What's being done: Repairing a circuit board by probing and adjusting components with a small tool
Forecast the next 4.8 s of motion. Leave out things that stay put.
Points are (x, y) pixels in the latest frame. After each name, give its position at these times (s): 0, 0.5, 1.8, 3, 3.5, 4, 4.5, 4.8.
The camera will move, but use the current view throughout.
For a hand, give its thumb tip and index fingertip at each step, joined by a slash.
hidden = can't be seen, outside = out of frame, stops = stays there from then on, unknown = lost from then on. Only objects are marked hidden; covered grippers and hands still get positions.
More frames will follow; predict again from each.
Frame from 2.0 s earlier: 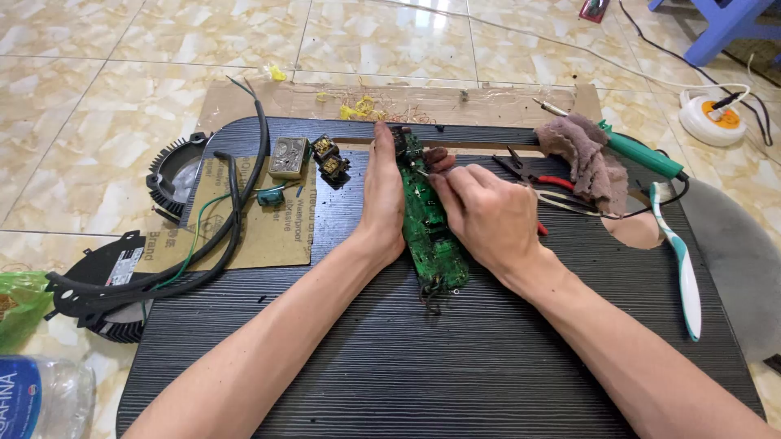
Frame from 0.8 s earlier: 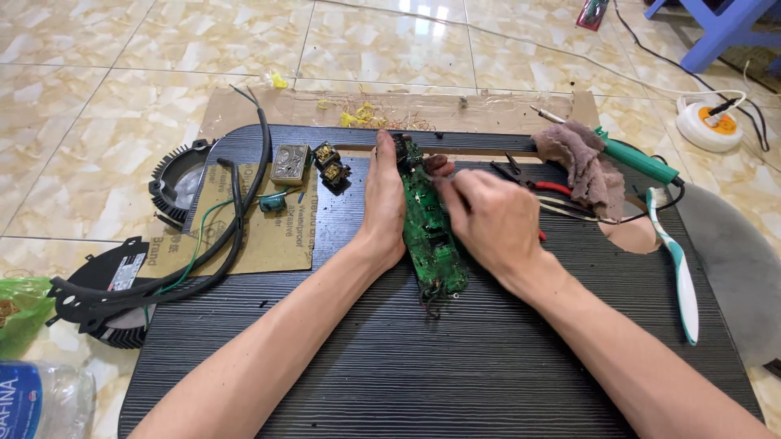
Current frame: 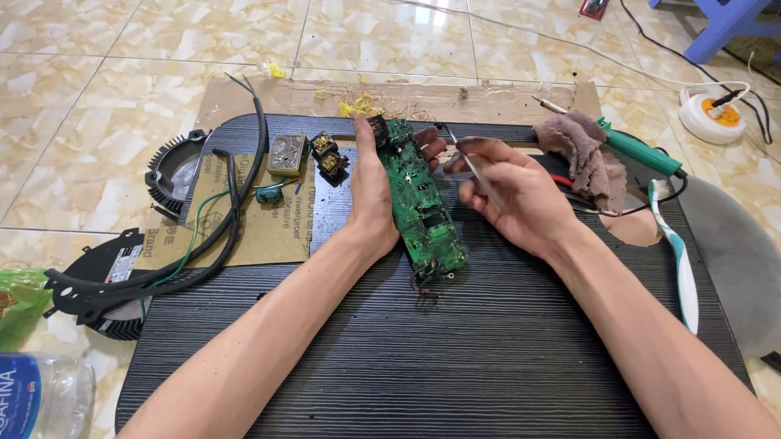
metal tweezers: (473, 168) (487, 168) (480, 179) (480, 177) (485, 173) (490, 171) (490, 176) (476, 184)
left hand: (350, 117)/(407, 126) (353, 117)/(410, 126) (354, 118)/(425, 133) (357, 116)/(420, 132) (361, 121)/(417, 135) (363, 123)/(419, 139) stops
right hand: (480, 168)/(465, 145) (469, 165)/(461, 151) (444, 192)/(458, 175) (449, 186)/(462, 171) (452, 183)/(463, 166) (456, 178)/(465, 160) (448, 181)/(464, 167) (437, 194)/(451, 178)

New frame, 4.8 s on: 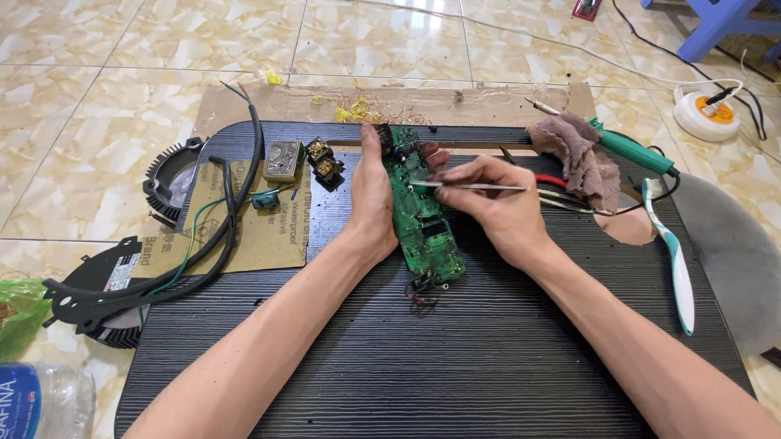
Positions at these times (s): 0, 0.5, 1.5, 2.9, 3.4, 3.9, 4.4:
right hand: (431, 197)/(444, 180) (447, 184)/(456, 171) (432, 200)/(441, 182) (427, 212)/(436, 197) (440, 199)/(449, 187) (428, 195)/(439, 180) (427, 196)/(438, 184)

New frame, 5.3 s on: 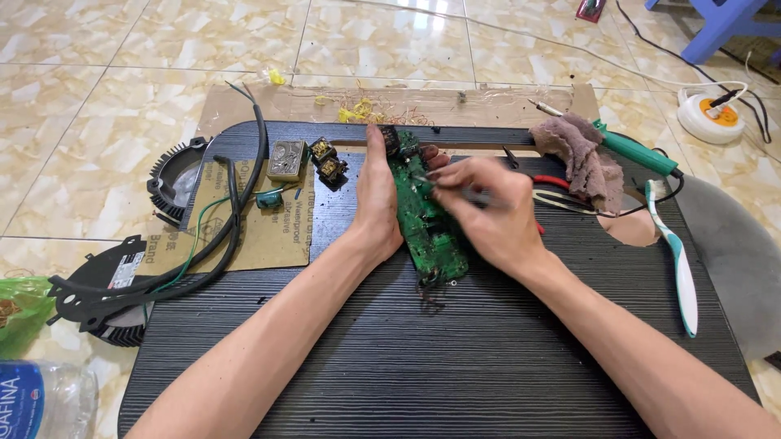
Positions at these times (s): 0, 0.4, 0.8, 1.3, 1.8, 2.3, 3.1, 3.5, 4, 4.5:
metal tweezers: (467, 190) (457, 218) (465, 190) (479, 185) (472, 191) (474, 191) (468, 197) (474, 182) (466, 182) (476, 180)
left hand: (366, 128)/(409, 133) (369, 131)/(394, 132) (369, 133)/(409, 136) (372, 130)/(418, 138) (368, 128)/(433, 145) (376, 124)/(405, 134) (361, 129)/(418, 144) (365, 127)/(422, 140) (376, 130)/(420, 138) (389, 129)/(410, 141)
right hand: (430, 192)/(436, 191) (425, 202)/(428, 212) (435, 185)/(445, 186) (443, 186)/(453, 182) (434, 191)/(445, 184) (433, 190)/(444, 186) (428, 204)/(438, 188) (434, 183)/(448, 175) (428, 178)/(441, 176) (441, 168)/(451, 172)

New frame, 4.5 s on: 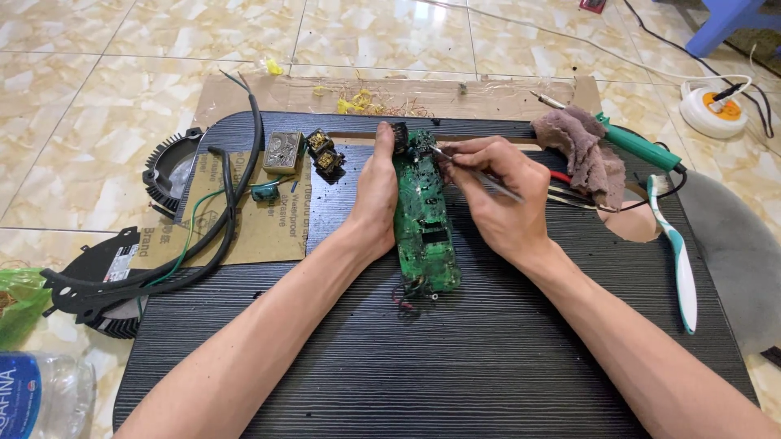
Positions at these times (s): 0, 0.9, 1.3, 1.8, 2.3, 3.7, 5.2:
metal tweezers: (478, 174) (448, 202) (506, 149) (460, 180) (449, 198) (471, 172) (485, 172)
left hand: (390, 122)/(411, 135) (405, 116)/(386, 125) (389, 132)/(410, 131) (392, 129)/(393, 128) (395, 122)/(392, 125) (399, 126)/(400, 131) (385, 135)/(422, 142)
right hand: (443, 162)/(453, 166) (425, 179)/(425, 185) (475, 146)/(484, 140) (426, 175)/(437, 174) (418, 176)/(424, 185) (433, 168)/(447, 168) (446, 167)/(462, 168)

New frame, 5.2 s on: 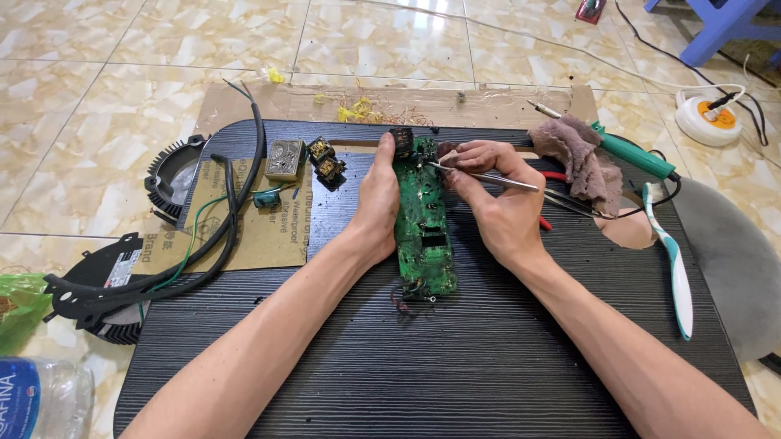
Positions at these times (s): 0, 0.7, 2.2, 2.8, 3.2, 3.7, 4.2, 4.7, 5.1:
metal tweezers: (483, 177) (476, 179) (454, 198) (443, 214) (471, 179) (471, 182) (462, 190) (477, 180) (476, 186)
left hand: (385, 140)/(421, 148) (398, 127)/(402, 139) (389, 131)/(396, 128) (396, 129)/(402, 123) (381, 140)/(408, 136) (384, 130)/(378, 136) (384, 125)/(374, 129) (379, 137)/(402, 133) (381, 138)/(399, 131)
right hand: (445, 173)/(461, 174) (437, 175)/(453, 176) (423, 184)/(432, 192) (419, 185)/(417, 197) (438, 172)/(451, 170) (430, 173)/(443, 168) (427, 181)/(439, 173) (436, 167)/(449, 182) (435, 175)/(447, 179)

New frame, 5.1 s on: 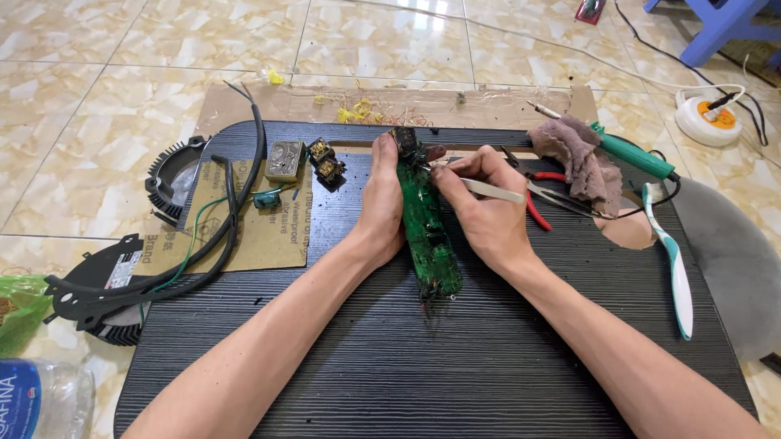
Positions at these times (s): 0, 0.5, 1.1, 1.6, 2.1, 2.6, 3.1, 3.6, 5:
metal tweezers: (476, 185) (482, 179) (450, 208) (481, 183) (450, 212) (471, 199) (479, 185) (479, 183) (477, 190)
left hand: (381, 137)/(399, 131) (386, 137)/(416, 144) (393, 121)/(380, 129) (388, 133)/(396, 130) (395, 124)/(381, 131) (386, 142)/(421, 145) (379, 142)/(418, 147) (379, 143)/(400, 136) (370, 151)/(397, 143)
right hand: (434, 174)/(446, 178) (446, 164)/(458, 180) (426, 188)/(431, 192) (446, 170)/(456, 185) (423, 191)/(430, 201) (441, 181)/(446, 193) (447, 170)/(457, 189) (447, 170)/(455, 186) (442, 172)/(446, 190)

